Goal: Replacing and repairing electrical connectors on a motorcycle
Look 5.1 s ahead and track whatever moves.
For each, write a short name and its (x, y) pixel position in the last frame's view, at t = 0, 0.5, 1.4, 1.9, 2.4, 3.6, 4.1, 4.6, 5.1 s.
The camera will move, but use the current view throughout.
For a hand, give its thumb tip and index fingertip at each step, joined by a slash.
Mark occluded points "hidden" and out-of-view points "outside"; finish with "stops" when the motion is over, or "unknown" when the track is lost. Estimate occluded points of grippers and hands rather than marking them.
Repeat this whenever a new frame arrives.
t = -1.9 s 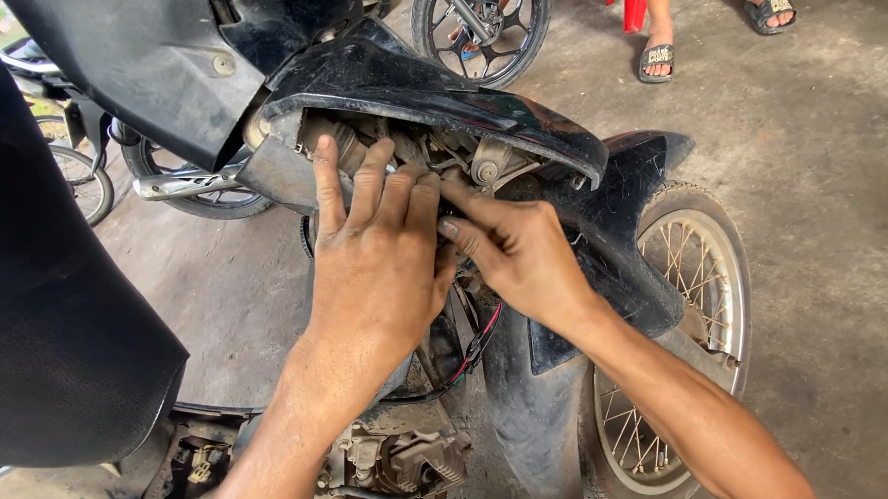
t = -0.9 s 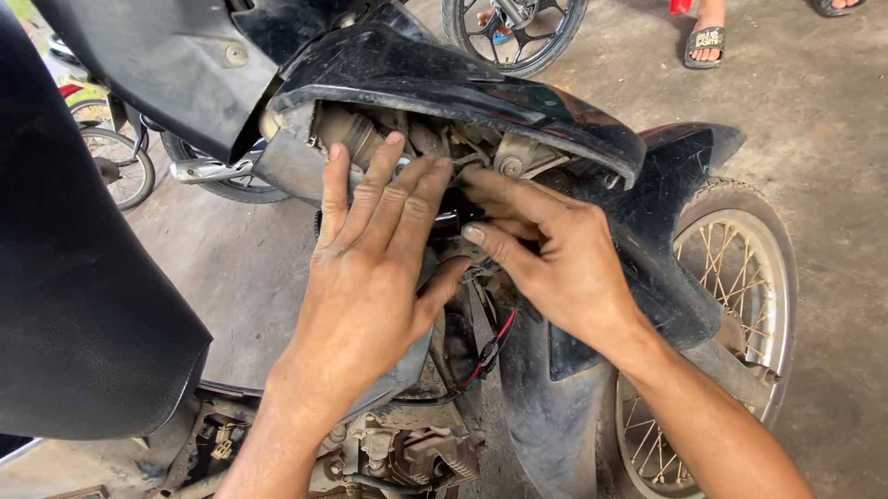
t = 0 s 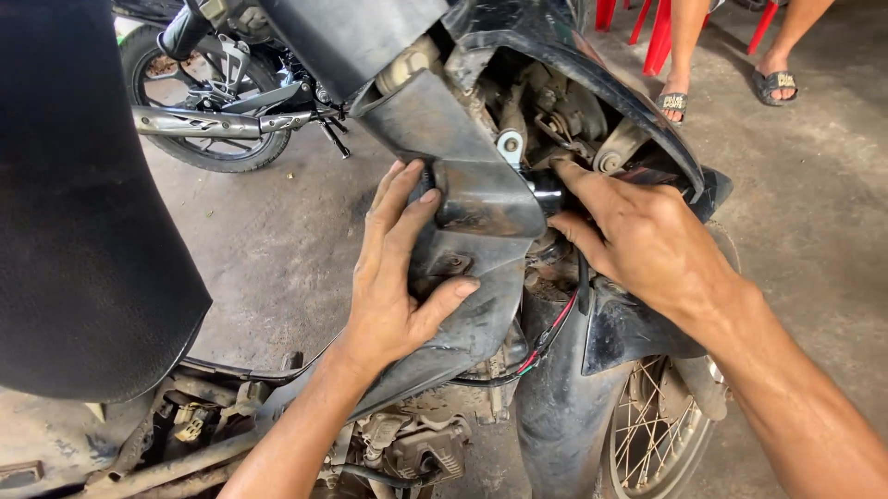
left hand: (469, 283)/(434, 197) (463, 277)/(433, 196) (467, 309)/(432, 207) (294, 455)/(238, 367) outside outside outside (210, 453)/(172, 458) outside

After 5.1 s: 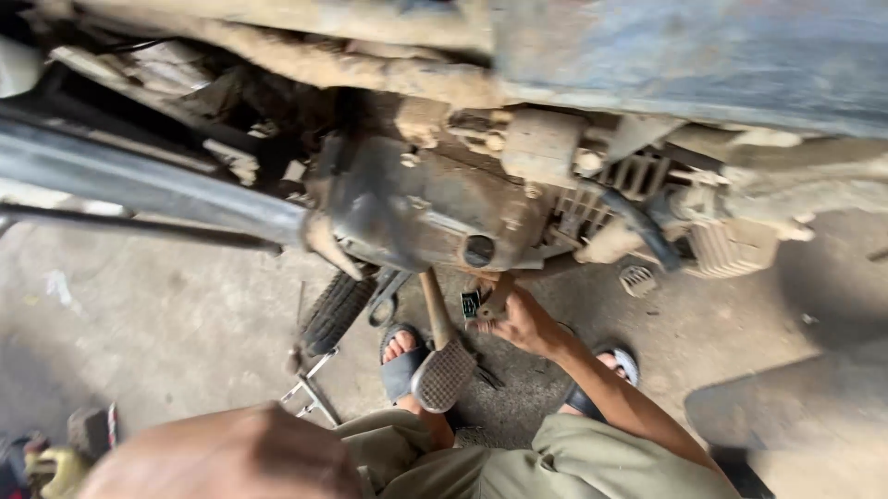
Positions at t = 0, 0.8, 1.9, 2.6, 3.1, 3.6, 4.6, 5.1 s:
finned voltage regulator with green socket: (475, 304) (591, 379) (757, 498) (744, 474) (761, 481) (765, 484) (743, 476) (720, 467)
needle-nose pliers with dark green handles: (484, 377) (466, 394) (553, 428) (565, 426) (572, 428) (564, 445) (563, 426) (561, 421)
left hand: outside (445, 419)/(460, 402) (480, 417)/(481, 372) (481, 416)/(484, 392) (492, 423)/(487, 394) (575, 464)/(467, 393) (527, 443)/(477, 382) (529, 441)/(475, 375)
right hand: (467, 328)/(466, 289) (553, 389)/(565, 353) (612, 380)/(670, 394) (612, 368)/(670, 384) (619, 355)/(688, 383) (612, 370)/(692, 386) (608, 364)/(679, 376) (610, 353)/(662, 372)

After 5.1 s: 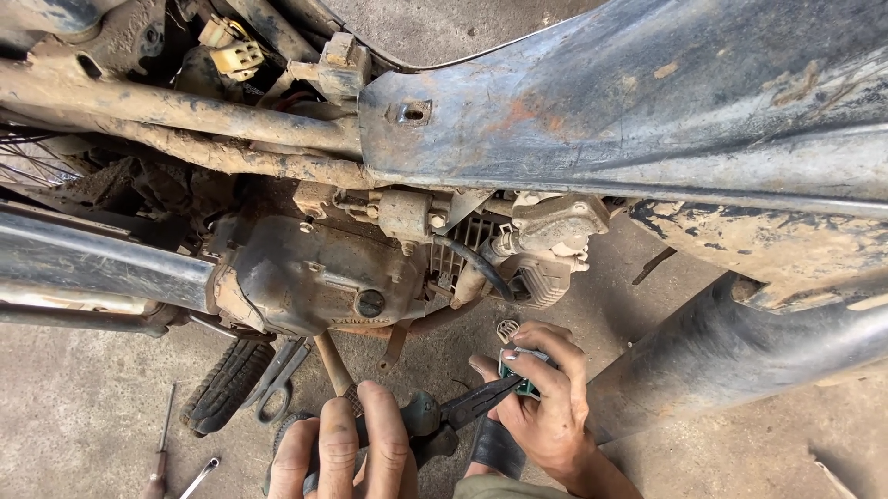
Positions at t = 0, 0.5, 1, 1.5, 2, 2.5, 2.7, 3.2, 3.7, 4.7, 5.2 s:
finned voltage regulator with green socket: (524, 373) (523, 376) (523, 368) (523, 370) (520, 368) (518, 368) (518, 368) (520, 357) (518, 363) (542, 368) (531, 398)
needle-nose pliers with dark green handles: (447, 417) (446, 424) (441, 414) (441, 408) (432, 406) (427, 407) (425, 408) (430, 402) (433, 399) hidden hidden
left hand: (420, 428)/(372, 385) (360, 436)/(377, 446) (394, 409)/(369, 374) (378, 413)/(368, 373) (345, 415)/(354, 373) (373, 421)/(360, 438) (373, 420)/(361, 449) (379, 404)/(360, 369) (389, 403)/(370, 379) unknown
right hand: (479, 361)/(509, 358) (478, 358)/(513, 360) (481, 373)/(513, 350) (484, 371)/(512, 355) (478, 356)/(498, 356) (493, 349)/(501, 351) (501, 348)/(501, 351) (477, 361)/(507, 340) (475, 359)/(505, 345) (502, 378)/(550, 345) (483, 412)/(518, 379)

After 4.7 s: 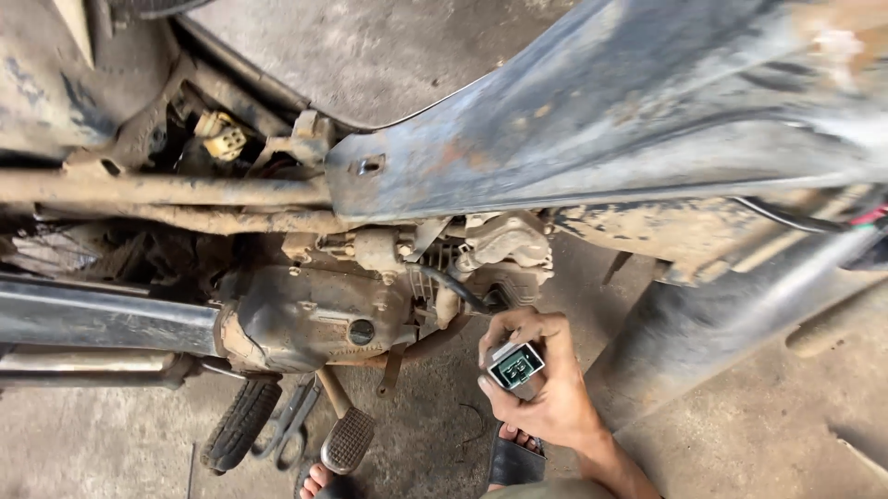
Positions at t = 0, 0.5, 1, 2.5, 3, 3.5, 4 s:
finned voltage regulator with green socket: (515, 365) (496, 385) (307, 159) (253, 83) (221, 79) (248, 88) (254, 90)
right hand: (484, 379)/(517, 343) (462, 405)/(480, 369) (307, 221)/(318, 130) (284, 122)/(240, 35) (249, 121)/(185, 21) (241, 132)/(238, 82) (244, 118)/(236, 65)

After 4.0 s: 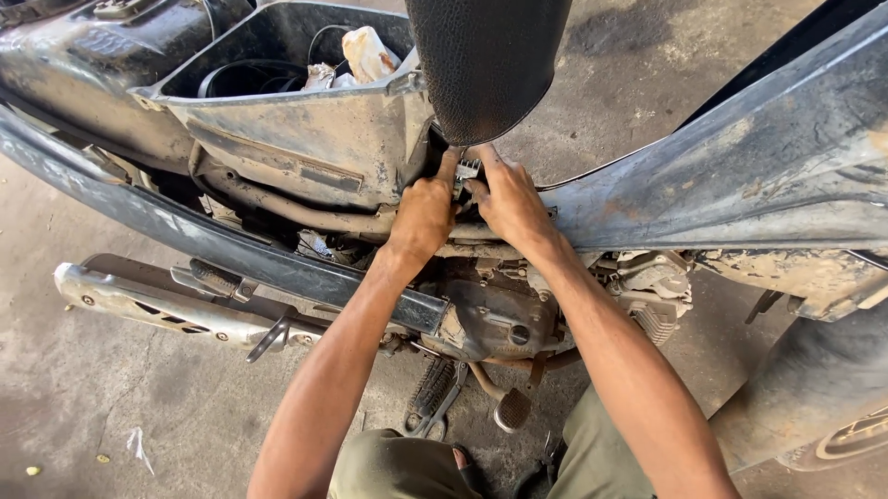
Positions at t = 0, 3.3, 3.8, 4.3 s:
left hand: (454, 208)/(456, 149) outside unknown

